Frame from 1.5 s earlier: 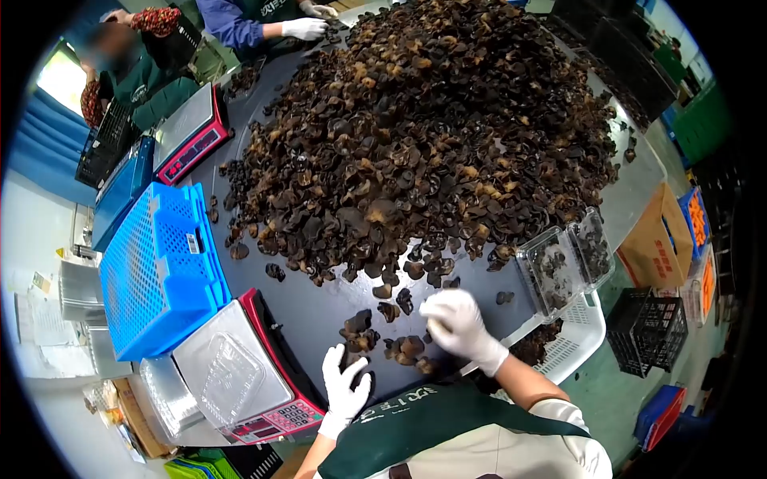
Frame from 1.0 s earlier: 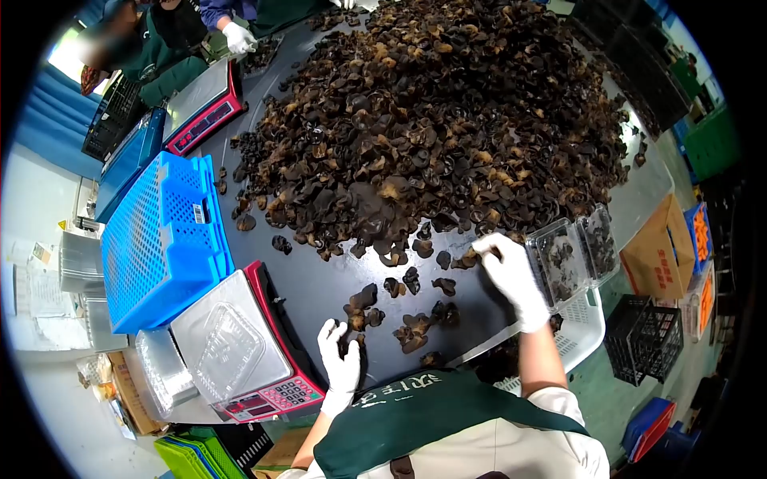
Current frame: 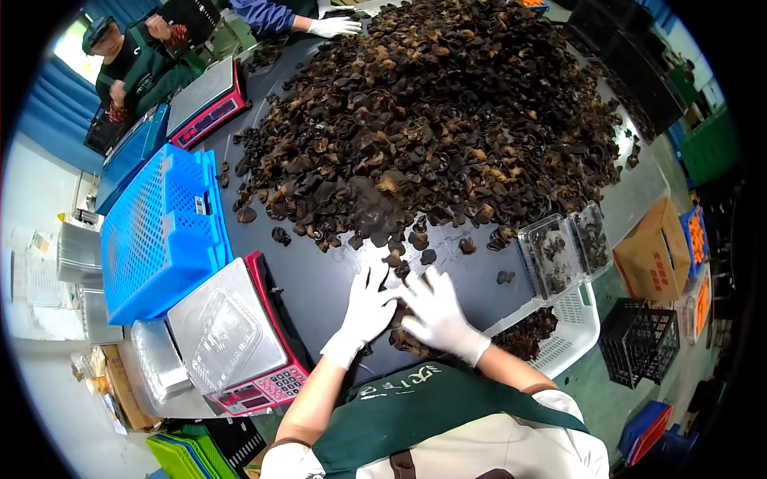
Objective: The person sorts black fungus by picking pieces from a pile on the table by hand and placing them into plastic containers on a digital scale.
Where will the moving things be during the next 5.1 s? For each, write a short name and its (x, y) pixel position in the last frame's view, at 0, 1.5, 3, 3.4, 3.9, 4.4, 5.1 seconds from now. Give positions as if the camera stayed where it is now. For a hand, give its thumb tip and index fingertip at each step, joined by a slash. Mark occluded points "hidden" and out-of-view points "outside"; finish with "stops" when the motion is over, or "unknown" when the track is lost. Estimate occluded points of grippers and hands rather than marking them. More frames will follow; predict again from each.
large handful of black fungus: (405, 329) (398, 322) (394, 321) (394, 321) (394, 321) (394, 321) (384, 300)
left hand: (390, 301)/(398, 288) (371, 330)/(376, 309) (383, 252)/(381, 238) (376, 245)/(375, 238) (370, 279)/(364, 263) (365, 354)/(332, 319) (396, 343)/(363, 280)
right hand: (409, 316)/(408, 286) (406, 338)/(404, 323) (389, 254)/(391, 235) (386, 284)/(384, 270) (443, 269)/(450, 246) (441, 331)/(441, 296) (390, 322)/(383, 265)

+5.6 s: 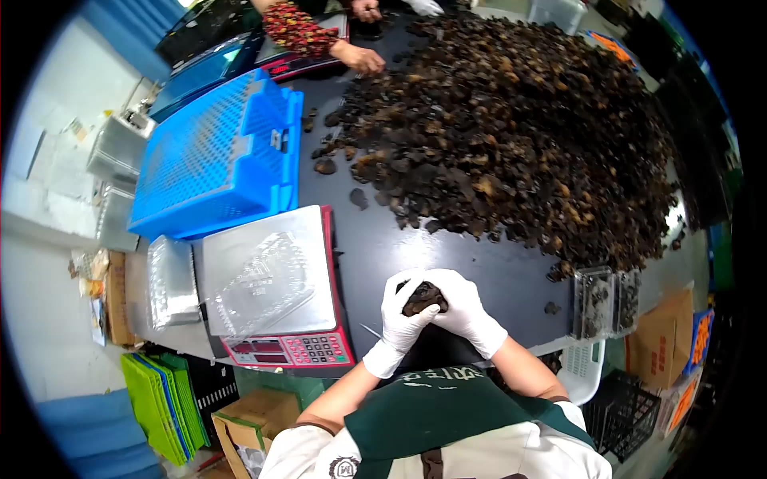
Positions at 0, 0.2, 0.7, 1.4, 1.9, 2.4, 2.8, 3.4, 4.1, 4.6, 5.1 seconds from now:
large handful of black fungus: (423, 298) (329, 292) (247, 291) (260, 284) stops
small handful of black fungus: hidden hidden hidden hidden (470, 196) (437, 298) (434, 297) (432, 307) (438, 293) (265, 284) hidden
left hand: (440, 307)/(420, 275) (340, 296)/(312, 272) (242, 296)/(226, 280) (352, 323)/(358, 305) (405, 312)/(404, 303) (393, 299)/(395, 285) (399, 282)/(396, 274) (411, 286)/(415, 272) (383, 314)/(391, 306) (257, 315)/(234, 282) (246, 337)/(202, 294)
right hand: (421, 306)/(419, 278) (334, 302)/(311, 265) (262, 303)/(239, 258) (426, 336)/(419, 327) (447, 227)/(462, 199) (455, 315)/(456, 292) (459, 287)/(457, 270) (432, 318)/(431, 303) (447, 287)/(426, 283) (278, 301)/(249, 265) (334, 281)/(316, 244)

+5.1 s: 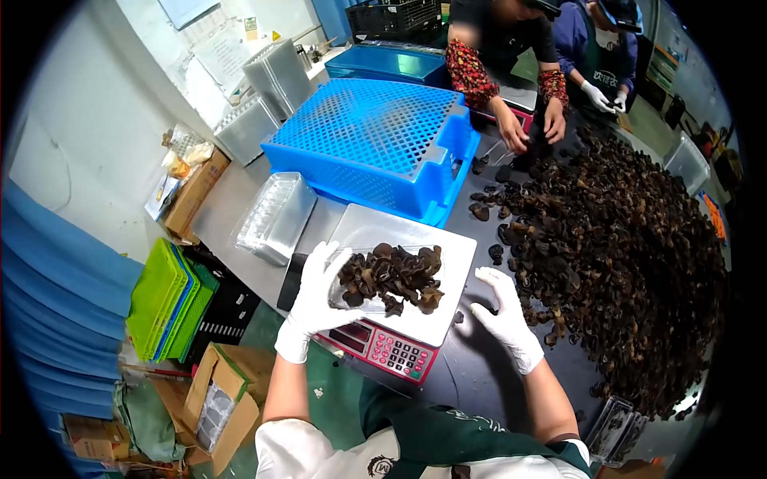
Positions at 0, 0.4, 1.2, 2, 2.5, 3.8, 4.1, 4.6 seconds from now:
clear plastic tray: (387, 279) (387, 279) (404, 284) (394, 146) (388, 106) stops
clear plastic tray: hidden hidden hidden hidden (270, 215) (372, 284) stops
large handful of black fungus: (389, 278) (389, 278) (408, 282) (397, 142) (388, 104) stops
left hand: (363, 313)/(349, 253) (406, 302)/(406, 257) (348, 293)/(343, 279) (349, 161)/(347, 157) (286, 210)/(281, 211) (460, 341)/(475, 326) (523, 305)/(531, 288) (519, 302)/(521, 291)
right hand: (470, 309)/(477, 273) (438, 304)/(441, 263) (468, 305)/(467, 283) (476, 195)/(469, 187) (549, 310)/(544, 301) (561, 301)/(561, 296) (578, 331)/(577, 321) (560, 349)/(567, 337)

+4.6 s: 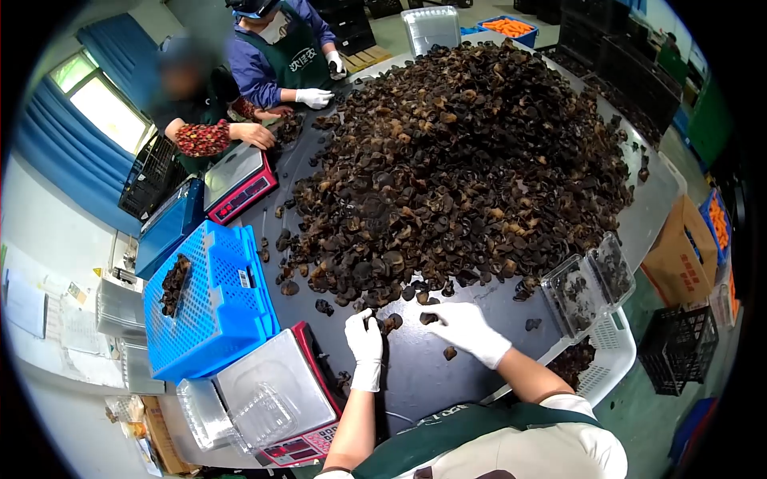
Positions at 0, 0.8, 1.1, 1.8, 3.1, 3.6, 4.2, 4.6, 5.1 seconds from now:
left hand: (373, 319)/(366, 311) (427, 364)/(428, 353) (377, 288)/(363, 268) (365, 338)/(354, 324) (386, 377)/(382, 369) (364, 365)/(354, 350) (382, 356)/(377, 356) (390, 342)/(389, 340) (465, 395)/(471, 382)
right hand: (429, 325)/(427, 309) (505, 350)/(503, 340) (450, 305)/(453, 297) (505, 392)/(507, 386) (437, 381)/(428, 367) (428, 369)/(420, 367) (417, 356)/(414, 351) (497, 381)/(490, 377) (492, 348)/(487, 338)

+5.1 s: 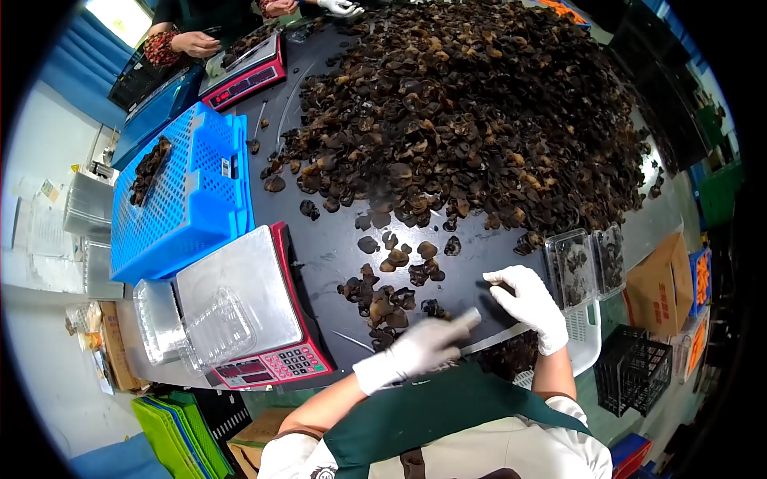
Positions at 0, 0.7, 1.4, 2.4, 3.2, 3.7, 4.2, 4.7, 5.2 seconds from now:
large handful of black fungus: (383, 307) (382, 323) (374, 317) (374, 317) (374, 317) (383, 328) (385, 317) (372, 309) (412, 291)
left hand: (455, 338)/(465, 325) (371, 317)/(367, 303) (422, 318)/(427, 301) (345, 303)/(348, 287) (373, 244)/(366, 219) (384, 357)/(376, 319) (391, 341)/(356, 291) (377, 319)/(367, 283) (249, 357)/(229, 335)
right hand: (494, 292)/(490, 280) (404, 330)/(399, 316) (499, 246)/(493, 235) (361, 308)/(362, 303) (429, 289)/(425, 267) (415, 353)/(400, 325) (405, 342)/(398, 296) (382, 309)/(369, 291) (415, 270)/(394, 264)

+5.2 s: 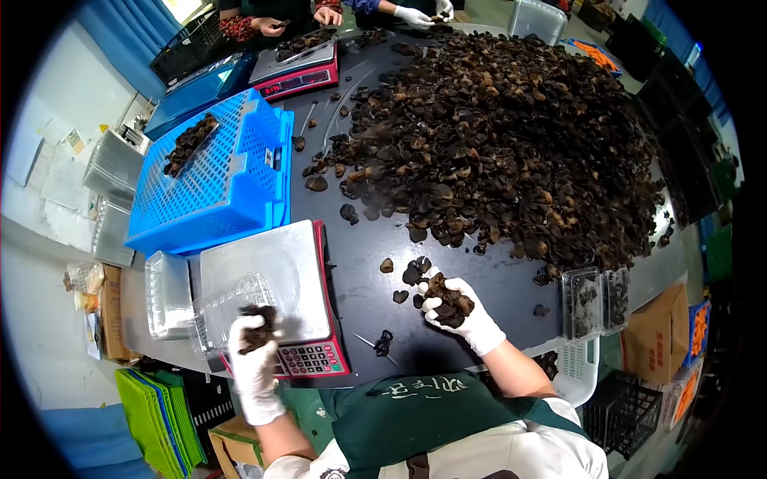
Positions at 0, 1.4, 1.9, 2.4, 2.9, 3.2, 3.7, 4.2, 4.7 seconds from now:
clear plastic tray: (236, 311) (266, 299) stops
large handful of black fungus: (448, 301) (265, 298) stops
small handful of black fungus: (411, 277) (411, 277) (403, 290) (415, 288) (415, 288) (416, 307) (401, 331) (259, 286) hidden
left hand: (277, 345)/(262, 320) (250, 334)/(213, 296) (389, 359)/(395, 333) (380, 308)/(389, 292) (393, 281)/(393, 269) (412, 314)/(423, 310) (386, 313)/(400, 310) (289, 292)/(269, 273) (429, 282)/(413, 256)
right hand: (450, 283)/(432, 276) (394, 243)/(390, 231) (402, 295)/(405, 261) (450, 308)/(447, 300) (449, 298)/(450, 291) (424, 289)/(425, 277) (402, 338)/(396, 323) (398, 298)/(397, 285) (508, 372)/(515, 370)

